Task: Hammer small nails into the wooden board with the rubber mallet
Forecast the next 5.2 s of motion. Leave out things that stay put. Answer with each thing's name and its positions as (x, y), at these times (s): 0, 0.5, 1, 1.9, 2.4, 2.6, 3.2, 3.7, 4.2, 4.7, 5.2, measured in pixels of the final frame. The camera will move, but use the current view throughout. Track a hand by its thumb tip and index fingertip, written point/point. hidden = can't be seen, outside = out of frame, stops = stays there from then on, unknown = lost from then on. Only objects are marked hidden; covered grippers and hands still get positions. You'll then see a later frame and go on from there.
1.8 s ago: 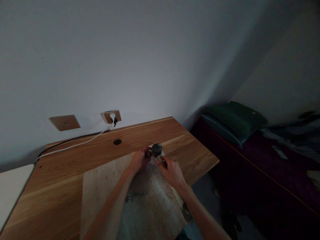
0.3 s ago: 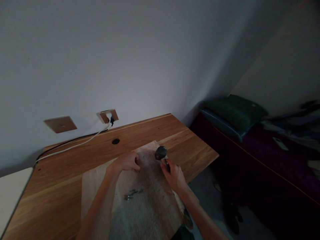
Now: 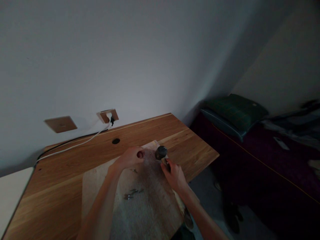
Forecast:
black rubber mallet with wooden handle: (161, 153) (161, 153) (161, 153) (161, 153) (161, 153) (161, 153) (148, 151) (154, 159) (156, 161) stops
small metal nail: hidden hidden hidden hidden hidden hidden hidden hidden (135, 171) (136, 166) (138, 157)
left hand: (140, 161)/(142, 160) (141, 156)/(143, 156) (139, 155)/(142, 156) (141, 156)/(144, 156) (142, 158)/(144, 156) (141, 158)/(143, 156) (140, 158)/(142, 158) (141, 158)/(144, 156) (132, 173)/(133, 171) (133, 172)/(135, 170) (132, 163)/(138, 160)
right hand: (163, 164)/(162, 164) (163, 163)/(162, 165) (162, 164)/(162, 165) (162, 164)/(162, 166) (162, 164)/(162, 166) (162, 164)/(162, 166) (151, 163)/(151, 166) (156, 170)/(157, 175) (159, 173)/(158, 176) stops

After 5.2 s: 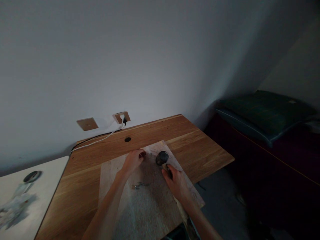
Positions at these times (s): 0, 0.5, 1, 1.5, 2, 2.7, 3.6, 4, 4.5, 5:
black rubber mallet with wooden handle: (162, 158) (162, 158) (161, 158) (147, 151) (147, 152) (155, 159) (155, 160) (144, 152) (142, 153) (151, 161)
left hand: (140, 159)/(146, 157) (142, 160)/(148, 155) (143, 159)/(145, 157) (141, 160)/(145, 159) (141, 160)/(144, 158) (147, 188)/(151, 185) (137, 161)/(141, 159) (136, 162)/(139, 154) (135, 163)/(139, 154) (135, 181)/(142, 178)
right hand: (164, 169)/(163, 172) (164, 169)/(163, 171) (161, 168)/(162, 174) (150, 162)/(151, 162) (150, 162)/(150, 163) (158, 170)/(158, 174) (158, 170)/(158, 175) (148, 163)/(148, 165) (145, 165)/(145, 165) (155, 172)/(155, 175)

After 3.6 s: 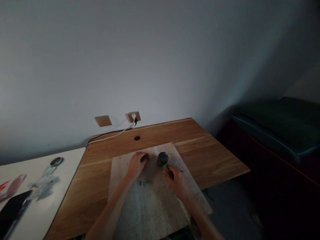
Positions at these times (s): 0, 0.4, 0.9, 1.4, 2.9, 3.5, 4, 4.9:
black rubber mallet with wooden handle: (162, 159) (153, 151) (150, 152) (159, 160) (161, 161) (149, 155) (143, 153) (158, 162)
left hand: (145, 159)/(148, 157) (144, 160)/(147, 153) (143, 161)/(147, 152) (142, 177)/(149, 175) (140, 160)/(143, 158) (139, 161)/(142, 154) (138, 163)/(141, 153) (144, 179)/(151, 178)
right hand: (165, 170)/(165, 174) (156, 161)/(155, 163) (153, 163)/(153, 163) (162, 171)/(162, 174) (163, 172)/(162, 174) (152, 166)/(152, 170) (147, 164)/(147, 165) (161, 174)/(160, 177)

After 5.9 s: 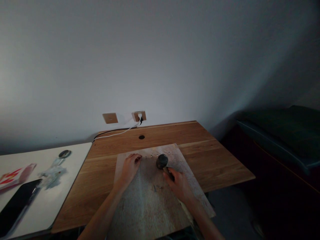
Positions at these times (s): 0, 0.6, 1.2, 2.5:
black rubber mallet with wooden handle: (162, 161) (146, 153) (143, 153) (161, 161)
right hand: (165, 173)/(164, 176) (149, 163)/(149, 166) (146, 164)/(147, 165) (164, 173)/(164, 176)

